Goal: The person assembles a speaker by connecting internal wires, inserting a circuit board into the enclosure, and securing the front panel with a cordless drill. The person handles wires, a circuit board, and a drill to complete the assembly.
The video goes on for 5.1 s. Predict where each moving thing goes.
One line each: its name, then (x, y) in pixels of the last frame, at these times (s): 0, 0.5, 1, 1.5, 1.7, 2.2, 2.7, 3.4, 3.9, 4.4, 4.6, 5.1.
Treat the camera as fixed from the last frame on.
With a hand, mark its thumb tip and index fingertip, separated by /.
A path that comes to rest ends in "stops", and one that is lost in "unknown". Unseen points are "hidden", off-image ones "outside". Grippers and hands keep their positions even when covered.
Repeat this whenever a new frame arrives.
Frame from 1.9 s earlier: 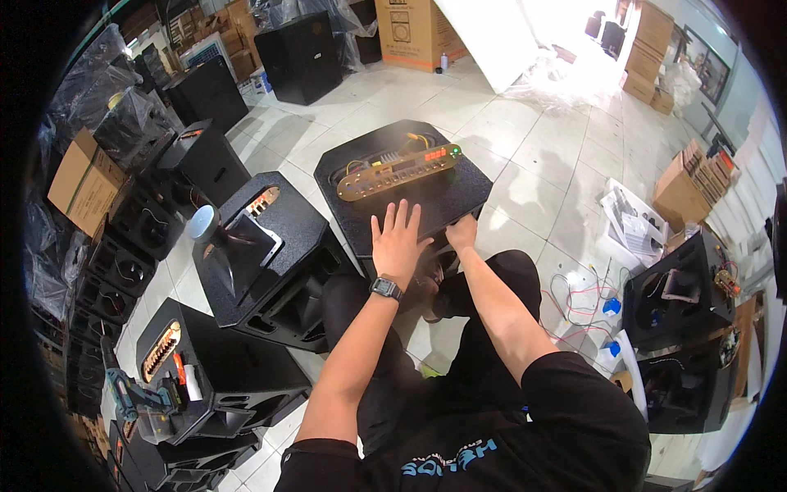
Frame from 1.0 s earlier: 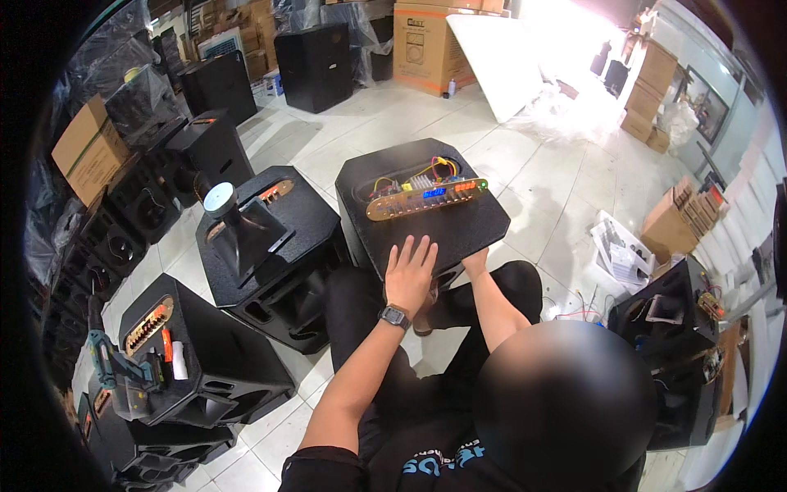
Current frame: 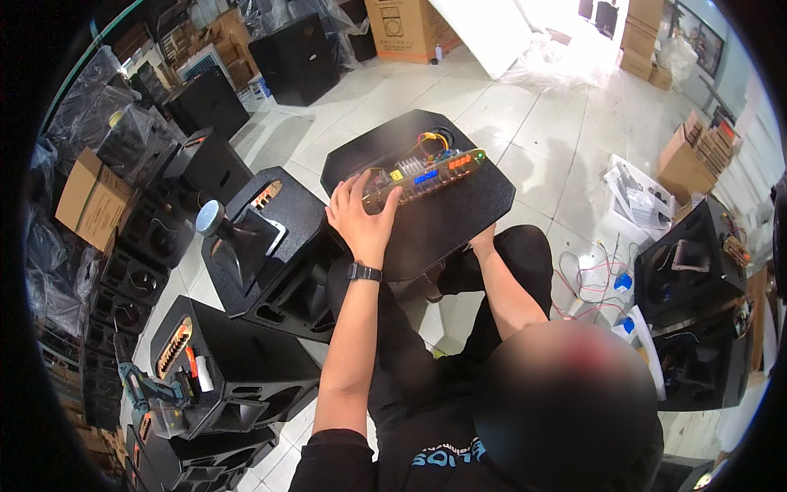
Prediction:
black speaker cabinet: (418, 203) (425, 232) (435, 265) (441, 273) (441, 271) (430, 245) stops
circuit board with gold control panel: (422, 178) (443, 194) (448, 214) (440, 229) (437, 231) (444, 238) (431, 219) (462, 210) (473, 207) (535, 221) (540, 219) (475, 198)
yellow and red wires: (430, 139) (430, 139) (430, 139) (430, 139) (430, 139) (430, 139) (430, 139) (479, 176) (472, 199) (467, 196) (471, 195) (462, 184)
left hand: (394, 193)/(369, 179) (390, 233)/(388, 223) (406, 270)/(400, 261) (413, 286)/(402, 276) (415, 288)/(402, 277) (409, 285)/(398, 276) (409, 287)/(386, 271) (451, 209)/(463, 195) (459, 196)/(459, 196) (417, 201)/(439, 203) (429, 196)/(444, 196) (368, 211)/(370, 210)
right hand: (459, 213)/(469, 201) (483, 251)/(478, 245) (470, 301)/(472, 286) (479, 320)/(481, 303) (496, 339)/(492, 322) (513, 273)/(540, 240) (507, 231)/(530, 220) (501, 234)/(520, 225) (494, 244)/(522, 232) (469, 221)/(501, 222) (470, 218)/(500, 220) (493, 224)/(520, 227)

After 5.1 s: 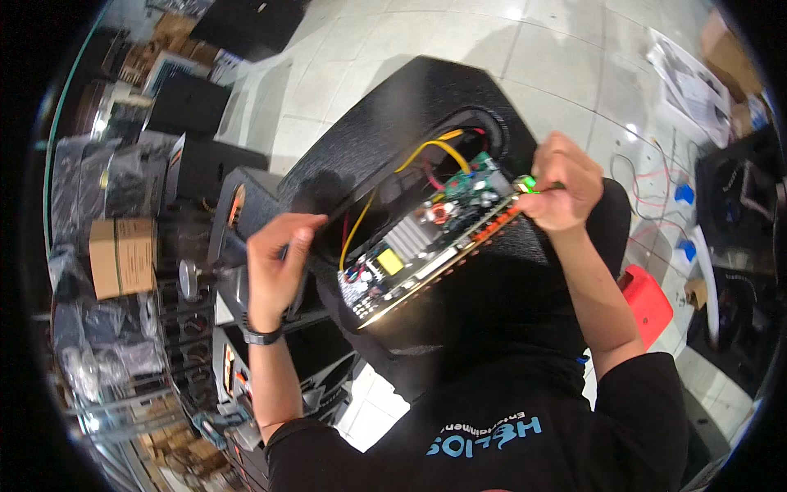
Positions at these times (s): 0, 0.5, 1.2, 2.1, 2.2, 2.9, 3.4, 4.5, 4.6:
circuit board with gold control panel: (430, 240) (436, 245) (436, 245) (442, 253) (440, 249) (436, 236) (425, 232) (429, 230) (425, 239)
yellow and red wires: (437, 148) (437, 148) (437, 148) (437, 148) (437, 148) (437, 148) (437, 148) (437, 148) (456, 148)
left hand: (317, 227)/(323, 219) (369, 276)/(358, 247) (353, 275)/(355, 259) (331, 265)/(327, 252) (329, 273)/(327, 255) (368, 301)/(356, 259) (336, 286)/(348, 261) (392, 199)/(406, 150) (432, 186)/(432, 139)
right hand: (501, 210)/(552, 192) (519, 198)/(557, 184) (524, 200)/(560, 185) (533, 218)/(565, 196) (532, 215)/(565, 194) (556, 186)/(566, 180) (496, 244)/(530, 157) (485, 231)/(504, 187) (483, 233)/(502, 187)

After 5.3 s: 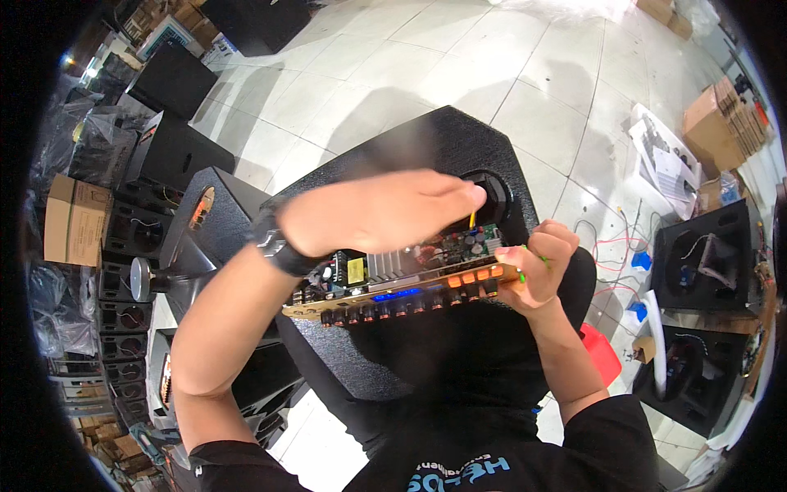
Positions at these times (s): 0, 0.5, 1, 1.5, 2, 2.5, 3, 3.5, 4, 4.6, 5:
circuit board with gold control panel: (396, 280) (411, 285) (401, 288) (403, 283) (406, 274) (402, 276) (407, 273) (409, 271) (406, 266) (401, 257) (392, 237)
left hand: (468, 205)/(453, 215) (438, 243)/(433, 223) (485, 219)/(461, 219) (334, 312)/(326, 263) (340, 295)/(329, 266) (330, 308)/(323, 278) (352, 319)/(321, 280) (358, 309)/(320, 277) (348, 301)/(320, 265) (344, 304)/(325, 258) (349, 299)/(308, 256)
right hand: (470, 288)/(492, 252) (469, 290)/(487, 256) (479, 288)/(494, 253) (486, 294)/(501, 253) (469, 286)/(506, 232) (473, 282)/(512, 228) (473, 278)/(515, 227) (474, 287)/(523, 219) (468, 287)/(523, 207) (456, 278)/(523, 191) (451, 249)/(503, 168)

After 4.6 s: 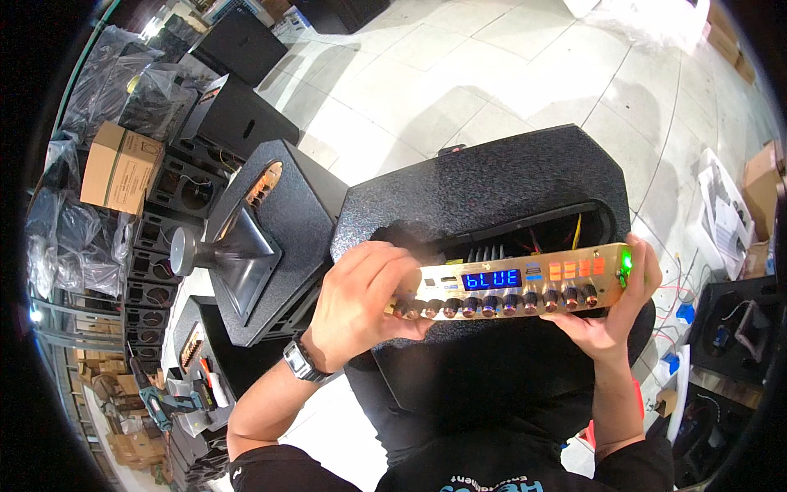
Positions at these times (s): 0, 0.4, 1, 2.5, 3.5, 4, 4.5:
circuit board with gold control panel: (498, 283) (499, 261) (493, 254) (496, 267) stops
left hand: (420, 319)/(414, 270) (427, 315)/(394, 263) (406, 307)/(400, 265) (429, 303)/(417, 266) (441, 292)/(420, 263) (445, 300)/(419, 272) (434, 297)/(406, 262)
right hand: (542, 312)/(631, 240) (545, 282)/(622, 214) (537, 275)/(593, 215) (557, 271)/(607, 224) (565, 266)/(600, 232) (563, 269)/(594, 240) (565, 272)/(597, 248)

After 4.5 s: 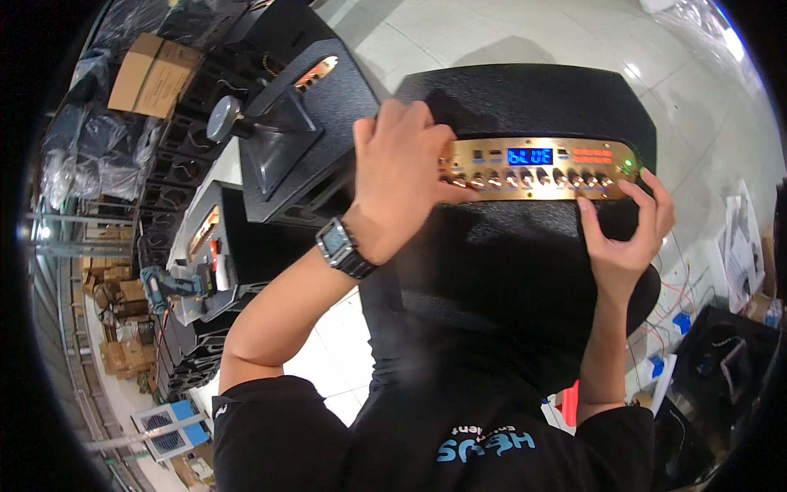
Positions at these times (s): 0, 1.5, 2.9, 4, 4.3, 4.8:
black speaker cabinet: (523, 197) (518, 167) (539, 85) (516, 85) stops
circuit board with gold control panel: (531, 169) (517, 118) (501, 28) stops
left hand: (465, 191)/(447, 150) (423, 116)/(395, 70) (492, 149)/(491, 126) (168, 296)/(161, 288) (179, 267)/(180, 262) (187, 245)/(180, 236)
right hand: (590, 202)/(623, 185) (629, 139)/(646, 126) (598, 35)/(610, 33) (595, 51)/(596, 29) (614, 73)/(615, 50) (400, 125)/(379, 81)

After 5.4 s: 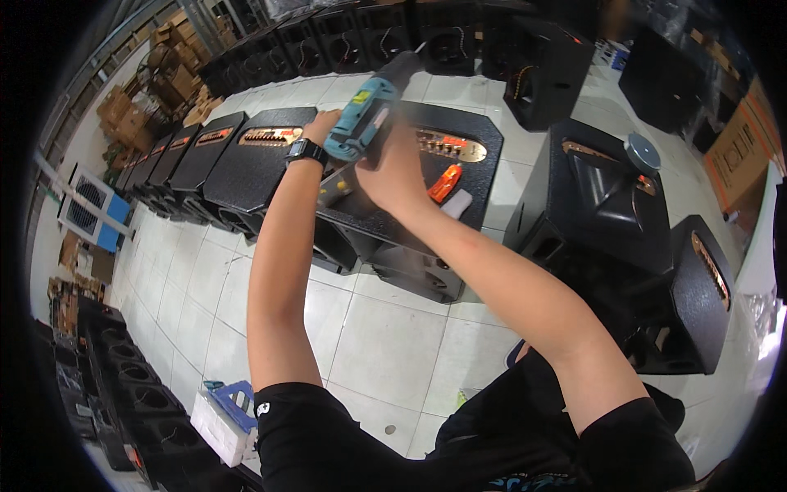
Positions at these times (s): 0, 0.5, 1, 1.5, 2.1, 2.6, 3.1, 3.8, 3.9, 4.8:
teal cordless drill: (369, 113) (454, 68) (739, 341) (647, 438) (649, 423) (650, 412) (642, 412) (654, 417) (659, 417) (765, 308)
small black screw: hidden hidden hidden (693, 315) (699, 294) (702, 280) (687, 324) (676, 322) (680, 322) hidden
left hand: (355, 132)/(356, 117) (361, 135)/(357, 135) (370, 101)/(373, 91) (692, 306)/(695, 306) (693, 290)/(695, 288) (704, 277)/(704, 277) (687, 312)/(691, 307) (678, 317)/(683, 315) (680, 317)/(685, 316) unknown
right hand: (366, 158)/(408, 106) (396, 97)/(422, 74) (682, 350)/(703, 286) (620, 438)/(627, 436) (627, 423)/(632, 421) (626, 413)/(633, 410) (618, 410)/(627, 409) (639, 417)/(643, 407) (642, 418)/(645, 409) (753, 287)/(752, 291)

